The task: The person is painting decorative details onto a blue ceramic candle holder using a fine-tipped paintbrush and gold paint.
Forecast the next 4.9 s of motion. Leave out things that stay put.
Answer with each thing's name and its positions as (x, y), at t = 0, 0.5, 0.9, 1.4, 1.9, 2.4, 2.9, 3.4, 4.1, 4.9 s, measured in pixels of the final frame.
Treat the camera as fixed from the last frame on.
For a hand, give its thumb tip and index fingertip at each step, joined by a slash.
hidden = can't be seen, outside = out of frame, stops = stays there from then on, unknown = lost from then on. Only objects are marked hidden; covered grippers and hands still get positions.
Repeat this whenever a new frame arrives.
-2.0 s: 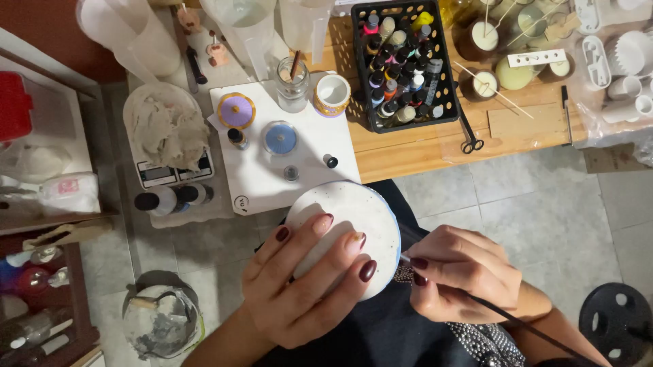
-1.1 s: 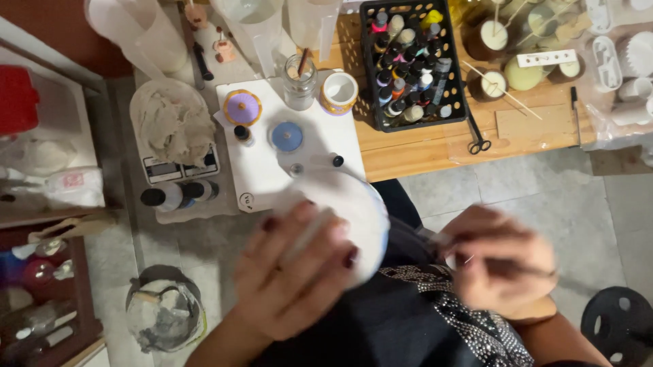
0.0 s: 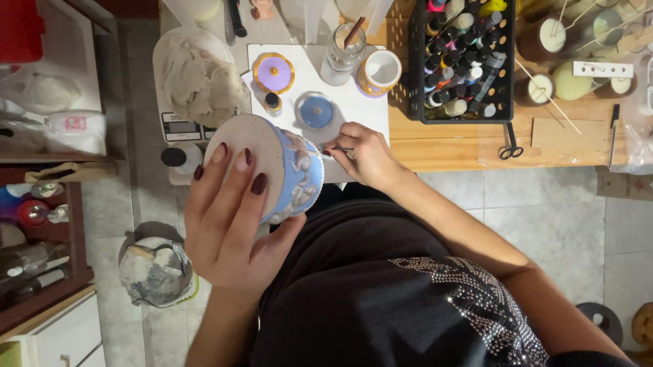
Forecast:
blue ceramic candle holder: (267, 171) (273, 171) (275, 171) (305, 187) (386, 225) (388, 217) (394, 219) (397, 220) (396, 225) (406, 236)
thin black paintbrush: (342, 149) (340, 149) (342, 150) (473, 158) (529, 235) (467, 216) (476, 215) (491, 220) (512, 255) (562, 262)
left hand: (299, 199)/(260, 176) (305, 200)/(265, 176) (307, 202)/(267, 178) (332, 226)/(304, 197) (386, 267)/(359, 210) (389, 253)/(348, 195) (391, 255)/(353, 194) (396, 260)/(351, 201) (397, 267)/(353, 201) (409, 284)/(366, 226)
right hand: (332, 153)/(328, 148) (330, 153)/(328, 149) (331, 154)/(329, 147) (467, 164)/(467, 164) (529, 246)/(508, 239) (474, 218)/(464, 213) (484, 218)/(474, 210) (491, 226)/(489, 215) (500, 263)/(510, 253) (545, 266)/(556, 255)

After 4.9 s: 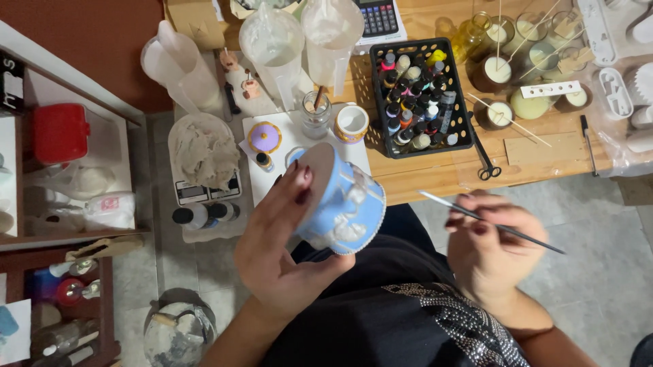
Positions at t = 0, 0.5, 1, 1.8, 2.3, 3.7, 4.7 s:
blue ceramic candle holder: (339, 201) (348, 208) (350, 207) (351, 207) (351, 207) (341, 210) (345, 225)
thin black paintbrush: (490, 222) (517, 291) (500, 298) (498, 305) (489, 310) (500, 297) (496, 299)
left hand: (353, 242)/(304, 193) (360, 263)/(314, 206) (365, 256)/(315, 194) (366, 256)/(315, 196) (366, 259)/(314, 198) (345, 240)/(342, 230) (352, 258)/(363, 254)
right hand: (479, 229)/(484, 218) (461, 268)/(470, 255) (435, 270)/(447, 258) (433, 277)/(439, 263) (428, 284)/(440, 273) (451, 272)/(464, 261) (427, 265)/(430, 251)

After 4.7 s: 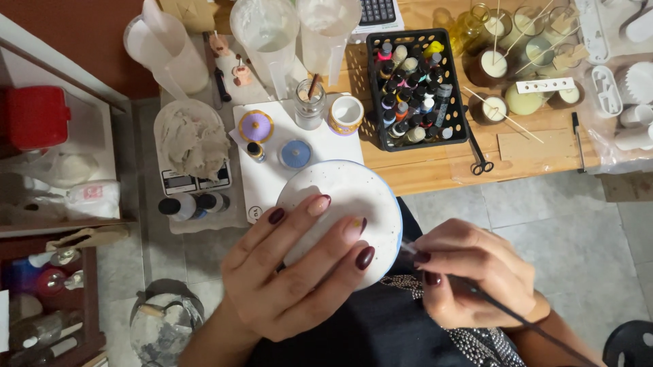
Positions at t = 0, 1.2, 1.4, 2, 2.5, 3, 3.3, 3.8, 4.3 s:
blue ceramic candle holder: (340, 224) (333, 213) (332, 212) (332, 214) (331, 215) (332, 221) (324, 223) (266, 204) (263, 205)
thin black paintbrush: (495, 302) (471, 309) (468, 309) (467, 311) (477, 310) (506, 290) (509, 276) (352, 176) (340, 200)
left hand: (347, 258)/(359, 256) (349, 242)/(367, 239) (350, 242)/(367, 239) (349, 243)/(366, 240) (344, 243)/(360, 244) (347, 246)/(347, 252) (338, 252)/(330, 252) (256, 220)/(248, 194) (257, 216)/(247, 196)
right hand: (424, 265)/(428, 252) (409, 265)/(410, 254) (404, 266)/(407, 255) (402, 270)/(406, 260) (407, 272)/(411, 262) (435, 254)/(437, 244) (441, 247)/(443, 238) (342, 183)/(331, 179) (328, 200)/(327, 196)

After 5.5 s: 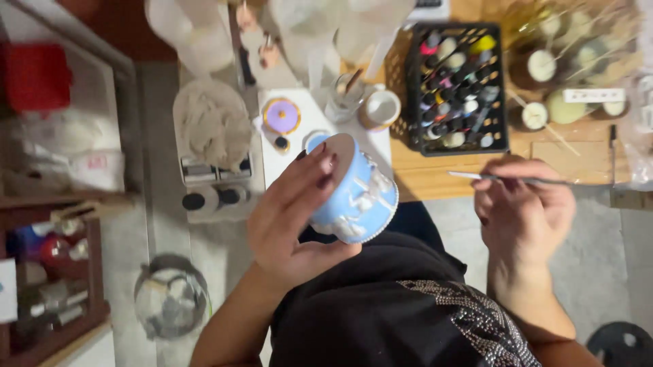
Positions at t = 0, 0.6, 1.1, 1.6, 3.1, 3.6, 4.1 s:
blue ceramic candle holder: (350, 191) (439, 262) (455, 264) (457, 267) (464, 264) (462, 265) (458, 264)
thin black paintbrush: (520, 180) (591, 365) outside (619, 365) outside outside outside
left hand: (367, 236)/(327, 178) (428, 299)/(465, 317) (448, 306)/(479, 325) (445, 314)/(482, 327) (456, 317)/(492, 319) (455, 314)/(490, 318) (449, 310)/(484, 321)
right hand: (511, 183)/(504, 171) (511, 316)/(556, 316) (518, 310)/(553, 305) (515, 306)/(544, 299) (490, 313)/(523, 305) (473, 314)/(484, 307) (488, 311)/(508, 301)

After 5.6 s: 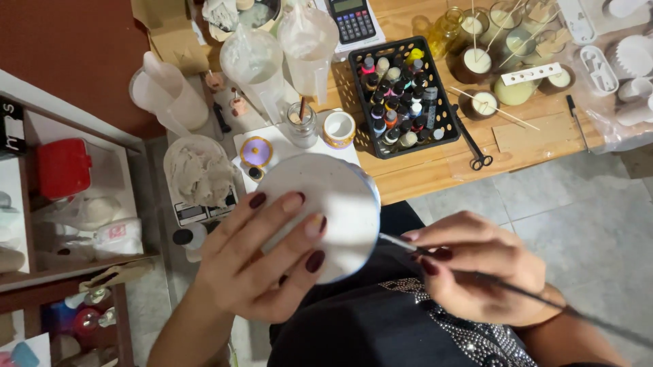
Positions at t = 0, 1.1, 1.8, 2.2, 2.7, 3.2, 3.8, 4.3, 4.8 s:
blue ceramic candle holder: (318, 216) (328, 242) (328, 242) (329, 242) (316, 217) (306, 188) (321, 214) (252, 238) (261, 238)
thin black paintbrush: (500, 283) (493, 310) (502, 305) (505, 304) (513, 269) (498, 202) (454, 199) (335, 183) (311, 197)
left hand: (306, 248)/(313, 256) (317, 277)/(322, 297) (319, 277)/(319, 299) (320, 276)/(318, 299) (304, 246)/(300, 249) (319, 225)/(279, 176) (333, 250)/(299, 195) (238, 244)/(232, 221) (250, 246)/(244, 224)
right hand: (431, 266)/(450, 253) (417, 279)/(423, 270) (423, 273)/(428, 264) (428, 269)/(442, 259) (445, 256)/(460, 248) (468, 194)/(482, 188) (422, 206)/(431, 201) (320, 194)/(321, 189) (302, 204)/(301, 196)

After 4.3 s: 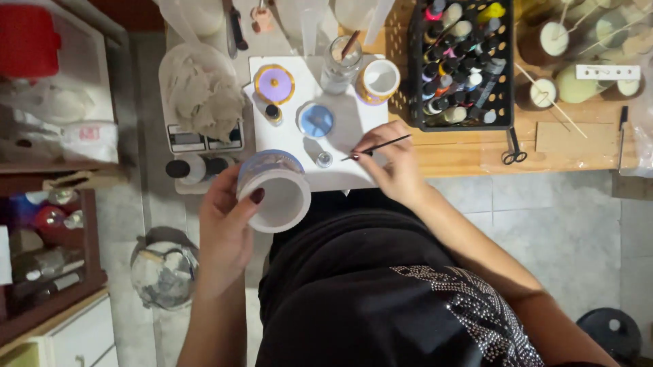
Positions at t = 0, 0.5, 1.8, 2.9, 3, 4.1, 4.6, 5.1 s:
blue ceramic candle holder: (273, 191) (277, 189) (412, 225) (404, 227) stops
thin black paintbrush: (377, 147) (339, 154) outside (644, 310) (644, 309) (646, 315) stops
left hand: (258, 196)/(251, 165) (266, 197)/(259, 169) (404, 247)/(414, 180) (398, 251)/(408, 182) (397, 251)/(409, 182) (395, 246)/(405, 182) stops
right hand: (356, 156)/(359, 150) (327, 160)/(328, 151) (533, 270)/(591, 269) (504, 269)/(548, 271) (505, 268)/(549, 271) (505, 269)/(548, 273) (505, 270)/(548, 274) (509, 272)/(548, 274)

